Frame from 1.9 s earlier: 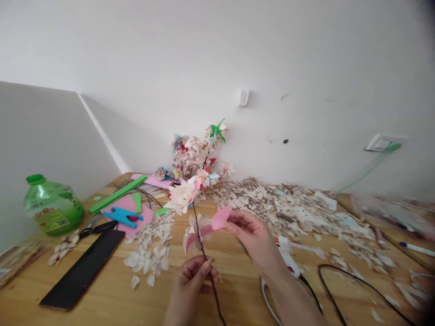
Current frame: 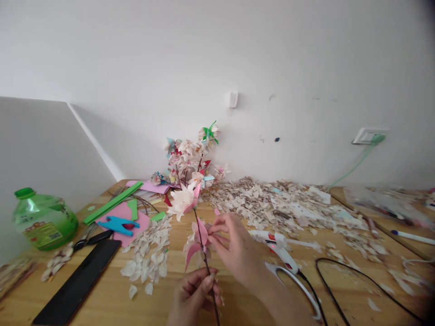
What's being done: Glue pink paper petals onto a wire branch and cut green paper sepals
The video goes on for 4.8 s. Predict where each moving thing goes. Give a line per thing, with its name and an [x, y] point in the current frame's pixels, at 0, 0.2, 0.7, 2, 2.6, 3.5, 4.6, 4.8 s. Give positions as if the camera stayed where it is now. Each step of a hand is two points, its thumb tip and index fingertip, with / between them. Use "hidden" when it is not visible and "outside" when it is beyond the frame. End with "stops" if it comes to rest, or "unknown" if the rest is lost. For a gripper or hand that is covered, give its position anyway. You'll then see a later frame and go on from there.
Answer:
pink paper petal: [203, 231] [203, 231] [203, 231] [200, 230] [197, 226] [197, 227] [195, 225] hidden
left hand: [213, 277]/[217, 273] [213, 276]/[216, 272] [212, 277]/[216, 273] [210, 276]/[216, 273] [208, 273]/[212, 279] [209, 275]/[211, 282] [205, 271]/[208, 277] [203, 270]/[205, 270]
right hand: [216, 236]/[211, 229] [216, 235]/[210, 230] [215, 235]/[211, 224] [222, 252]/[206, 236] [221, 251]/[204, 239] [222, 254]/[206, 235] [221, 252]/[206, 235] [221, 236]/[219, 231]

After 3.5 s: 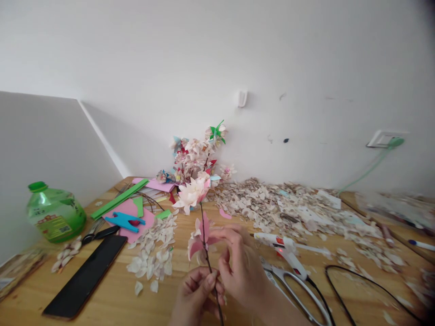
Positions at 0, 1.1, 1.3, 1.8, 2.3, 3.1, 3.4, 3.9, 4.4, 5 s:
wire branch with white and pink flowers: [205, 243] [203, 241] [202, 243] [199, 229] [213, 221] [215, 202] [209, 195] [196, 205] [190, 220] [166, 245]
left hand: [216, 276]/[218, 283] [212, 272]/[215, 277] [210, 271]/[211, 271] [210, 256]/[207, 264] [220, 244]/[218, 252] [202, 233]/[190, 221] [162, 229]/[156, 219] [167, 242]/[165, 231] [142, 224]/[152, 220] [144, 222]/[148, 218]
right hand: [229, 256]/[213, 236] [229, 254]/[214, 236] [229, 237]/[227, 233] [237, 235]/[237, 235] [217, 269]/[211, 256] [238, 250]/[233, 249] [230, 245]/[224, 242] [219, 240]/[212, 234] [208, 244]/[203, 248] [201, 251]/[200, 261]

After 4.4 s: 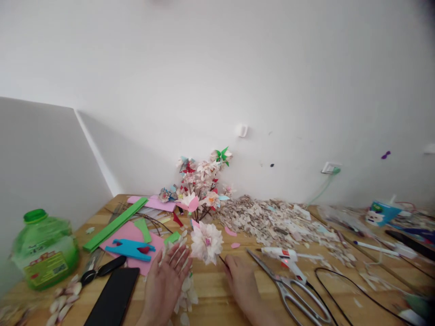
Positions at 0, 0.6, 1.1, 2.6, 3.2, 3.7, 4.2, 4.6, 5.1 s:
wire branch with white and pink flowers: [206, 241] [194, 271] [191, 274] [213, 216] [200, 188] [192, 193] [185, 195] [184, 195] [182, 196]
left hand: [167, 250]/[177, 245] [173, 249]/[173, 244] [175, 251]/[172, 256] [164, 244]/[164, 245] [152, 245]/[153, 246] [160, 246]/[159, 245] stops
right hand: [229, 264]/[224, 269] [225, 273]/[223, 283] [223, 275]/[225, 283] [220, 240]/[219, 244] [200, 211]/[202, 206] [200, 219]/[202, 216] [199, 218]/[201, 214] unknown

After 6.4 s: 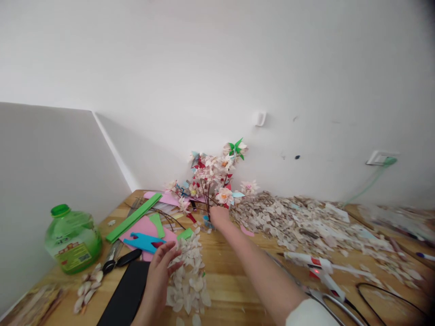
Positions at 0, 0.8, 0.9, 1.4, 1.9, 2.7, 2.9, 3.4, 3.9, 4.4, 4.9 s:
left hand: [177, 248]/[173, 244] [178, 249]/[174, 244] [178, 249]/[174, 245] [178, 249]/[175, 245] [179, 249]/[175, 244] [164, 241]/[176, 245] [183, 250]/[194, 253] [218, 283]/[220, 271] [220, 287]/[211, 263] [223, 303]/[220, 267] [219, 293]/[214, 261]

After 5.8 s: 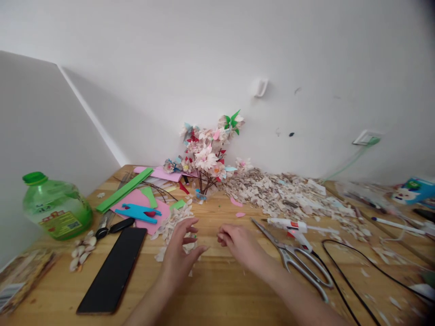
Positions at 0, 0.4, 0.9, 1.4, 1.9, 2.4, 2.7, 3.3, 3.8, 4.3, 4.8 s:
left hand: [204, 244]/[198, 221] [204, 244]/[197, 220] [200, 237]/[194, 220] [206, 239]/[204, 231] [183, 211]/[179, 204] [221, 242]/[221, 240] [220, 243]/[217, 245] [215, 244]/[213, 246] [212, 243]/[209, 247] [205, 242]/[203, 246] [202, 240]/[202, 240]
right hand: [221, 236]/[215, 245] [213, 244]/[210, 255] [222, 232]/[221, 240] [223, 238]/[231, 249] [235, 240]/[235, 239] [230, 235]/[223, 233] [228, 241]/[222, 239] [223, 241]/[218, 239] [218, 241]/[213, 240] [214, 238]/[209, 235] [209, 237]/[205, 235]

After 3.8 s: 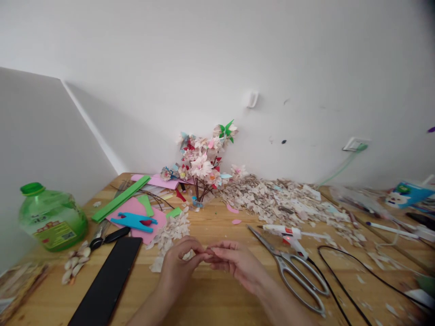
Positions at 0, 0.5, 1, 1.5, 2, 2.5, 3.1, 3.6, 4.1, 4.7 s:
small green paper piece: [175, 213] [175, 213] [175, 213] [175, 213] [175, 213] [175, 213] [175, 213] [175, 202] [206, 219] [223, 253]
left hand: [207, 253]/[204, 256] [200, 252]/[198, 256] [197, 249]/[197, 249] [200, 255]/[196, 259] [197, 252]/[199, 252] [191, 247]/[191, 250] [184, 245]/[188, 238] [201, 270]/[211, 262] unknown
right hand: [213, 249]/[208, 249] [209, 247]/[205, 244] [204, 246]/[200, 244] [206, 246]/[202, 245] [204, 247]/[201, 246] [186, 217]/[185, 220] [166, 208]/[167, 203] [176, 202]/[177, 198] [210, 224]/[212, 213] [230, 263]/[223, 245]

